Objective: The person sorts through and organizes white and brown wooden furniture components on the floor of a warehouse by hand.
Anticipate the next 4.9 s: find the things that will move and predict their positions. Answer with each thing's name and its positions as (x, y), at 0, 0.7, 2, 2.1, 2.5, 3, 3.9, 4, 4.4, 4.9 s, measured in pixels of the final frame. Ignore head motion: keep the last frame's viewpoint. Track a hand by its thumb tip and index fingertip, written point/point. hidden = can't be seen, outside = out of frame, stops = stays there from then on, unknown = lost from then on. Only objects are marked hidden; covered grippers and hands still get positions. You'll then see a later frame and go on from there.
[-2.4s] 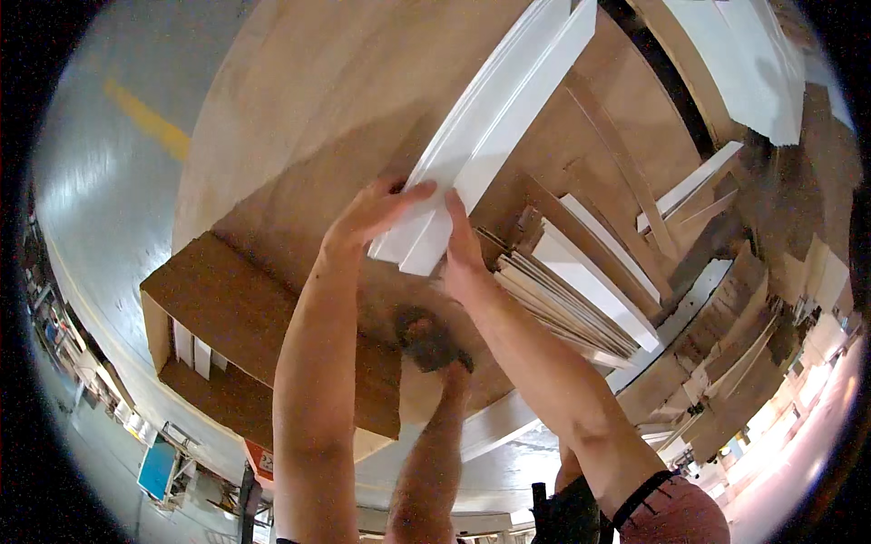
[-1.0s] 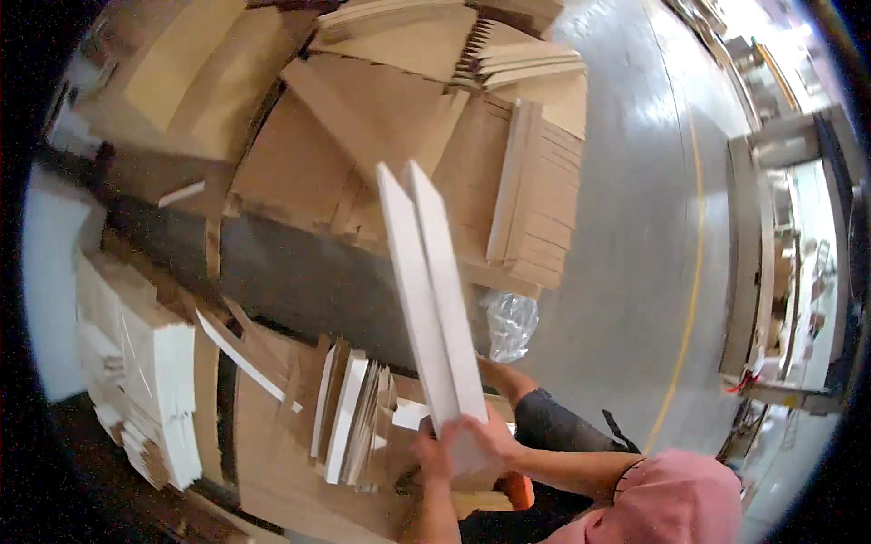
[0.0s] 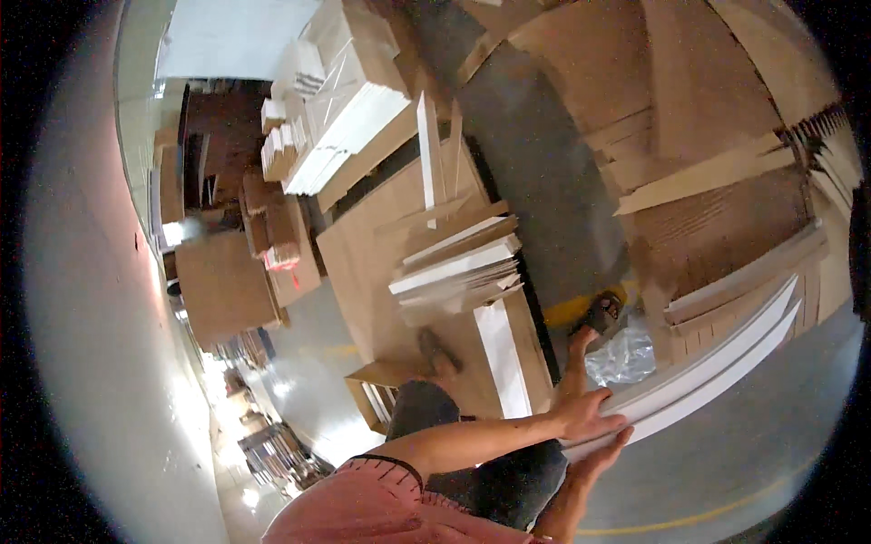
bundle of wide white mitred boards: (701, 381) (738, 343) (778, 326) (777, 325) (776, 324) (765, 335) (765, 335) (765, 335) hidden hidden
left hand: (620, 423)/(610, 390) (626, 405)/(620, 383) (703, 352)/(698, 334) (702, 353)/(696, 334) (683, 357)/(690, 332) (656, 377)/(670, 350) (549, 361)/(554, 351) (533, 344)/(540, 335) (490, 328)/(500, 324) (513, 345)/(528, 341)
right hand: (631, 429)/(617, 411) (629, 416)/(620, 408) (704, 355)/(704, 356) (706, 356)/(706, 354) (728, 349)/(730, 348) (717, 381)/(714, 377) (630, 330)/(633, 323) (629, 295)/(628, 292) (500, 270)/(505, 259) (491, 292)/(502, 284)

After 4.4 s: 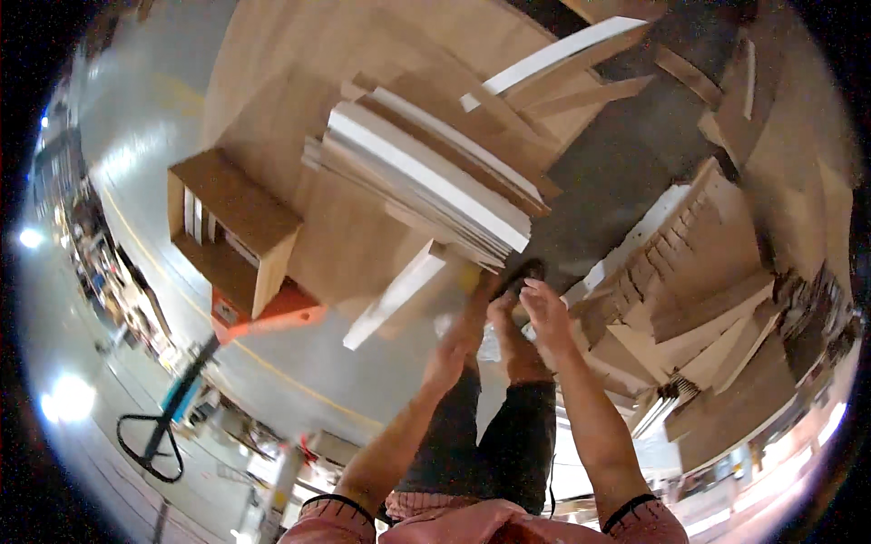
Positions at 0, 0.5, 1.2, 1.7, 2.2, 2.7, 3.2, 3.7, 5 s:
bundle of brown strips: (415, 190) (415, 190) (415, 190) (415, 190) (410, 187) (401, 186) (395, 191) (406, 187) (406, 186)
bundle of white-faced brown strips: (401, 207) (401, 207) (401, 207) (401, 207) (394, 202) (386, 203) (380, 209) (391, 206) (391, 214)
left hand: (468, 337)/(469, 325) (468, 353)/(472, 345) (489, 355)/(491, 349) (484, 307)/(485, 296) (465, 236)/(465, 241) (469, 240)/(468, 247) (464, 249)/(477, 252) (473, 286)/(476, 301) (408, 214)/(396, 212)
right hand: (525, 298)/(531, 282) (500, 308)/(503, 293) (531, 315)/(535, 301) (501, 284)/(507, 267) (480, 256)/(489, 227) (471, 260)/(482, 229) (483, 262)/(485, 234) (480, 249)/(488, 230) (483, 249)/(485, 228)

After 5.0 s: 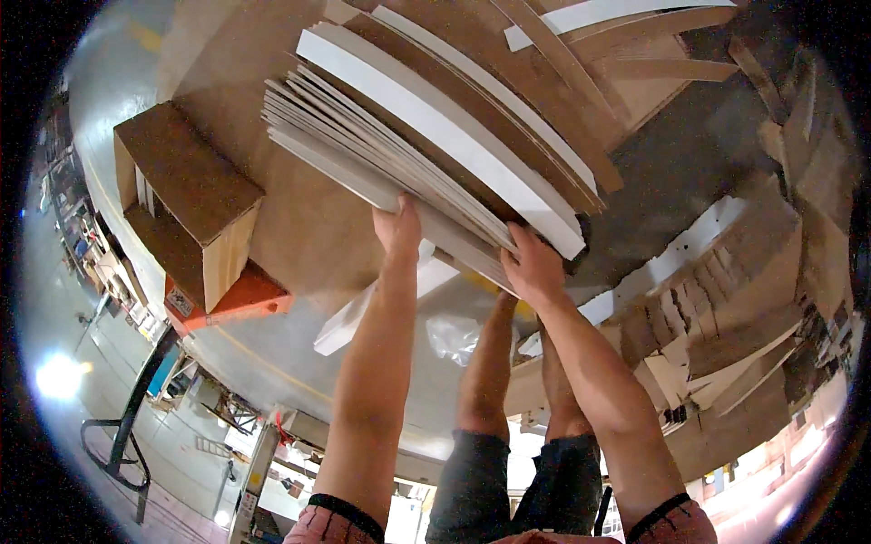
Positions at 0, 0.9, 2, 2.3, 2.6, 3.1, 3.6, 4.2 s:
bundle of brown strips: (406, 152) (498, 149) (780, 320) (766, 378) (769, 386) (745, 323) (754, 358) (754, 358)
bundle of white-faced brown strips: (381, 190) (326, 215) (732, 390) (752, 413) (762, 415) (776, 333) (775, 325) (765, 346)
left hand: (404, 193)/(387, 189) (369, 209)/(344, 206) (643, 415)/(634, 372) (697, 431)/(704, 379) (731, 418)/(733, 382) (754, 330)/(752, 303) (757, 325)/(751, 300) (762, 360)/(755, 335)
right hand: (508, 252)/(514, 223) (586, 314)/(600, 289) (630, 455)/(632, 437) (647, 445)/(647, 430) (696, 418)/(694, 405) (676, 337)/(672, 324) (698, 360)/(692, 349) (705, 362)/(704, 348)

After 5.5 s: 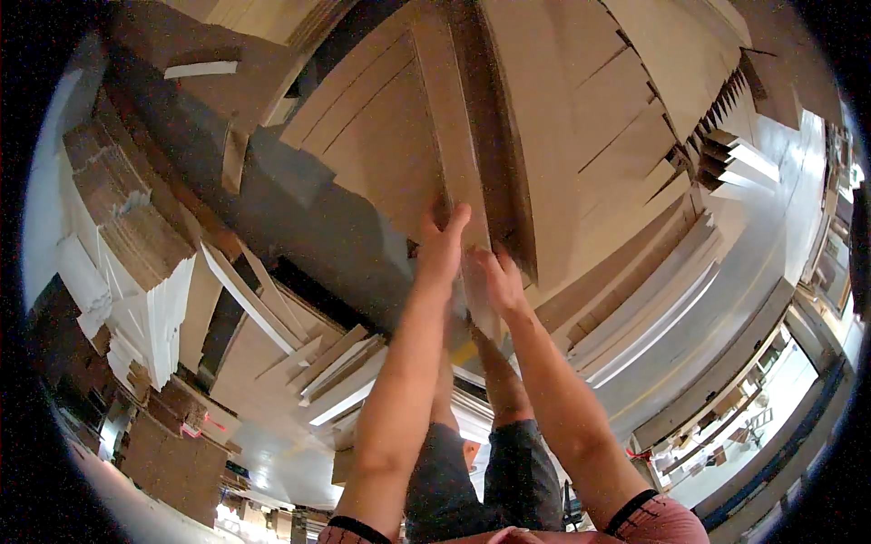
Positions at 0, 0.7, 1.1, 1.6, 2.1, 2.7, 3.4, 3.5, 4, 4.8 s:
bundle of white-faced brown strips: (456, 170) (477, 141) (479, 138) (485, 168) stops
thin white-faced strip: hidden hidden hidden hidden hidden hidden (362, 412) (363, 418) (376, 417) (386, 428)
left hand: (457, 206)/(444, 200) (498, 162)/(478, 165) (498, 160)/(465, 146) (414, 327)/(409, 312) (461, 429)/(463, 421) (494, 444)/(496, 436) (374, 421)/(376, 413) (358, 420)/(365, 414) (373, 409)/(370, 405) (384, 420)/(385, 416)
right hand: (476, 256)/(483, 243) (527, 342)/(536, 322) (517, 348)/(521, 331) (506, 385)/(506, 369) (532, 385)/(527, 375) (496, 403)/(493, 392) (402, 401)/(389, 400) (395, 413)/(382, 413) (369, 413)/(359, 413) (380, 397)/(361, 403)

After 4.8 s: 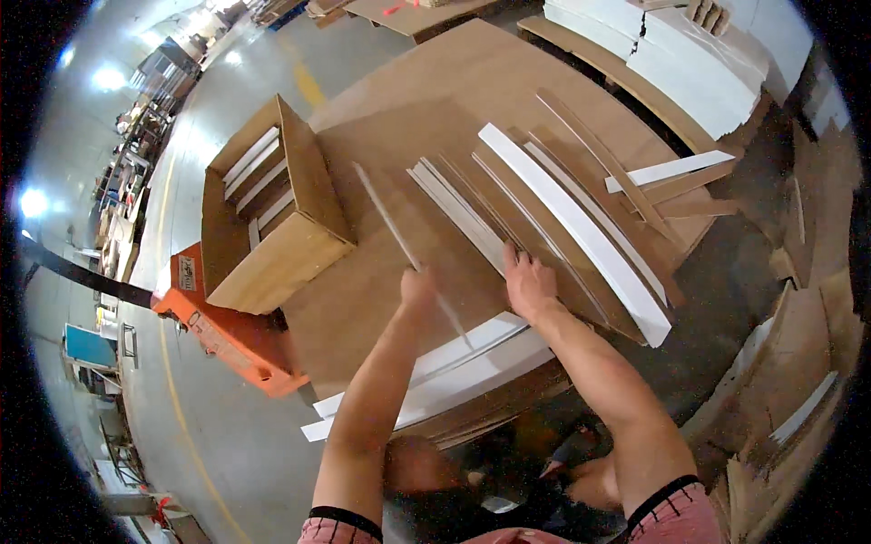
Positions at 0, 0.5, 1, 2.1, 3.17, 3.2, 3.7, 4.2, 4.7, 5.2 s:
thin white-faced strip: (411, 258) (433, 239) (571, 186) (800, 407) (800, 407) (802, 408) (802, 401) (802, 410) (800, 404) (798, 403)
small bunch of thin brown strips: (479, 234) (463, 222) (577, 169) (805, 415) (806, 413) (807, 414) (805, 410) (805, 420) (804, 412) (801, 410)
loose bunch of thin brown strips: (467, 234) (467, 234) (467, 234) (467, 234) (467, 234) (467, 234) (467, 234) (467, 234) (467, 234) (480, 245)
left hand: (434, 262)/(433, 266) (456, 235)/(442, 233) (566, 194)/(570, 189) (770, 437)/(766, 424) (759, 449)/(763, 429) (759, 447)/(763, 426) (754, 433)/(762, 411) (750, 441)/(769, 416) (791, 417)/(796, 390) (796, 403)/(798, 383)
right hand: (513, 282)/(512, 244) (497, 256)/(503, 227) (577, 254)/(585, 225) unknown

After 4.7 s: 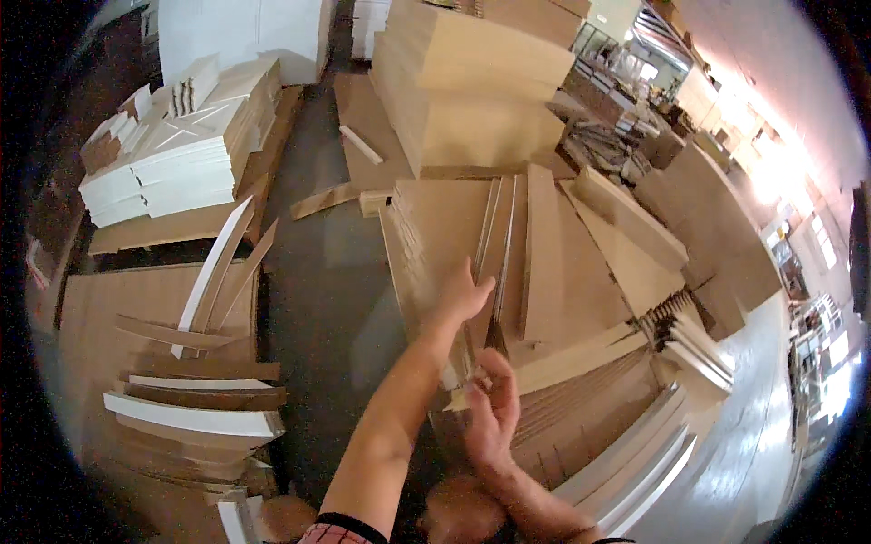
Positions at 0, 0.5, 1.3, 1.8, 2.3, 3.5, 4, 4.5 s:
loose bunch of thin brown strips: (191, 469) (186, 469) (179, 470) (192, 458) (181, 451) stops
left hand: (487, 277)/(465, 257) (467, 273)/(452, 257) (192, 503)/(193, 499) (179, 466)/(181, 467) (178, 453)/(175, 452) (187, 450)/(180, 448) (193, 453)/(183, 451) (191, 456)/(176, 469)
right hand: (471, 387)/(485, 353) (462, 383)/(469, 354) (241, 460)/(238, 451) (259, 465)/(254, 451) (270, 460)/(271, 452) (256, 464)/(264, 450) (263, 469)/(264, 454) (233, 473)/(230, 454)

